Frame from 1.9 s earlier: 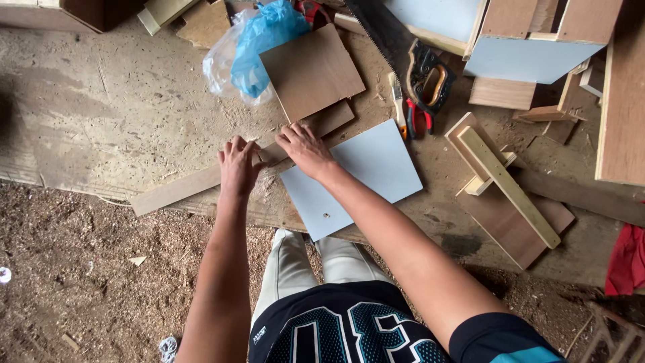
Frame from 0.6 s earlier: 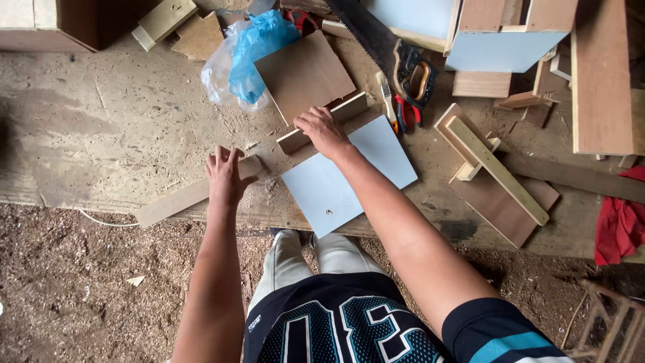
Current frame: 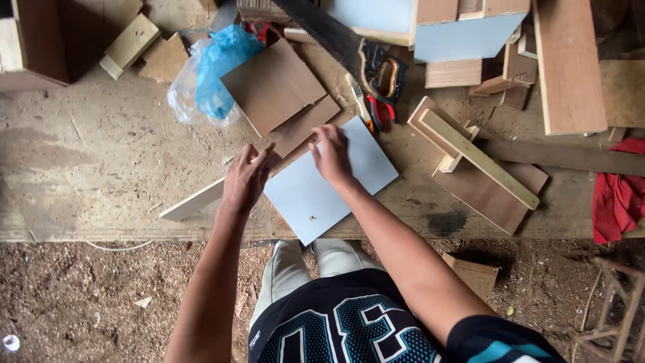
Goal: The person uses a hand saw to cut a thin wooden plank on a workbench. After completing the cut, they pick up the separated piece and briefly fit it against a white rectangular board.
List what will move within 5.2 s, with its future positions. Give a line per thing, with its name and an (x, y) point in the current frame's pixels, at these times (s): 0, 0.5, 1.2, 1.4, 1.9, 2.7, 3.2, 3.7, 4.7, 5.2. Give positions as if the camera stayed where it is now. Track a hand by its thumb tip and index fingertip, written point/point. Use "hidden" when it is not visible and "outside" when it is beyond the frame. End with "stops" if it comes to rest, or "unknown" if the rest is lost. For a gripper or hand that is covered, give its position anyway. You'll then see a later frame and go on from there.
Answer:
long thin wooden plank: (219, 189) (255, 169) (292, 161) (294, 161) (305, 155) (312, 152) (305, 156) (304, 156) (315, 148) (316, 148)
left hand: (268, 168)/(273, 144) (297, 142)/(295, 138) (336, 136)/(330, 134) (340, 137)/(335, 132) (350, 128)/(346, 125) (291, 167)/(276, 160) (265, 194)/(248, 186) (269, 198)/(248, 192) (262, 172)/(251, 161) (272, 172)/(253, 157)
right hand: (312, 145)/(314, 129) (335, 176)/(366, 143) (340, 166)/(364, 133) (346, 146)/(351, 125) (355, 133)/(354, 116) (356, 133)/(357, 121) (355, 129)/(359, 120) (352, 130)/(357, 122) (371, 142)/(378, 138) (366, 145)/(378, 130)

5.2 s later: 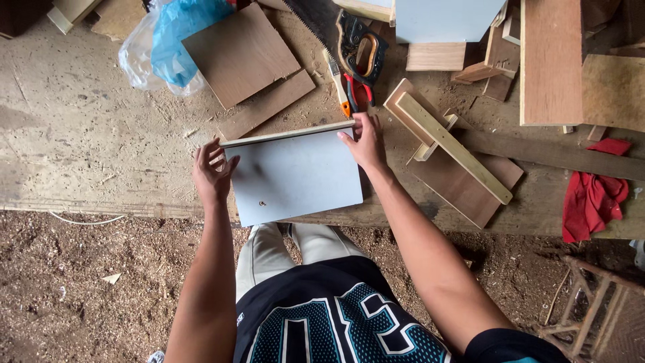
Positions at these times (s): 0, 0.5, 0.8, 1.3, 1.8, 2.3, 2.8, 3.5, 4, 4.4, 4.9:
long thin wooden plank: (287, 134) (274, 131) (278, 144) (286, 148) (293, 147) (295, 146) (256, 153) (219, 163) (217, 163) (214, 164) (212, 139)
left hand: (238, 157)/(218, 139) (223, 148)/(203, 131) (234, 166)/(214, 142) (233, 165)/(219, 151) (231, 165)/(226, 149) (232, 165)/(227, 149) (239, 179)/(234, 152) (228, 162)/(229, 153) (230, 163)/(228, 152) (237, 174)/(231, 151) (238, 168)/(222, 148)
right hand: (341, 135)/(354, 118) (335, 113)/(341, 110) (338, 117)/(344, 112) (346, 140)/(355, 130) (351, 145)/(361, 128) (350, 141)/(360, 129) (250, 156)/(254, 129) (338, 158)/(358, 143) (346, 166)/(361, 146) (343, 166)/(358, 147) (296, 126)/(286, 105)

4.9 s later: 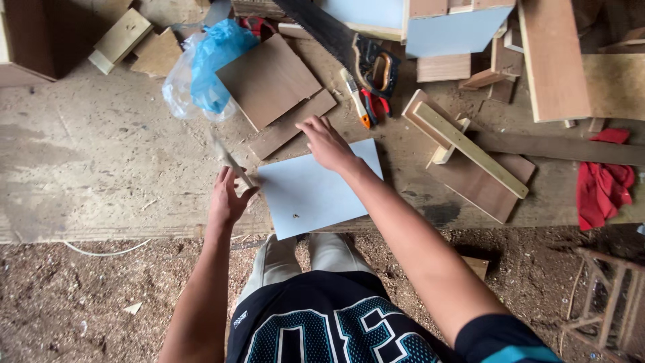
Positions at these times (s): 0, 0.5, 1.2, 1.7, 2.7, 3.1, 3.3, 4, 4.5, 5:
long thin wooden plank: (232, 163) (229, 137) (226, 148) (204, 165) (232, 183) (231, 184) (231, 186) (235, 186) (223, 181) (226, 139)
short thin wooden plank: (292, 125) (303, 131) (403, 119) (398, 142) (387, 142) (385, 142) (386, 143) (384, 141) (352, 131) (300, 141)
left hand: (257, 189)/(241, 171) (258, 194)/(247, 188) (254, 183)/(244, 164) (250, 178)/(233, 157) (256, 191)/(247, 170) (255, 191)/(245, 170) (254, 191)/(244, 171) (255, 194)/(245, 171) (251, 190)/(239, 173) (207, 194)/(183, 180)
right hand: (310, 145)/(299, 126) (309, 137)/(299, 119) (394, 129)/(401, 121) (387, 146)/(391, 143) (378, 147)/(382, 141) (378, 146)/(380, 131) (377, 147)/(378, 130) (374, 150)/(373, 133) (356, 142)/(346, 127) (309, 139)/(301, 131)

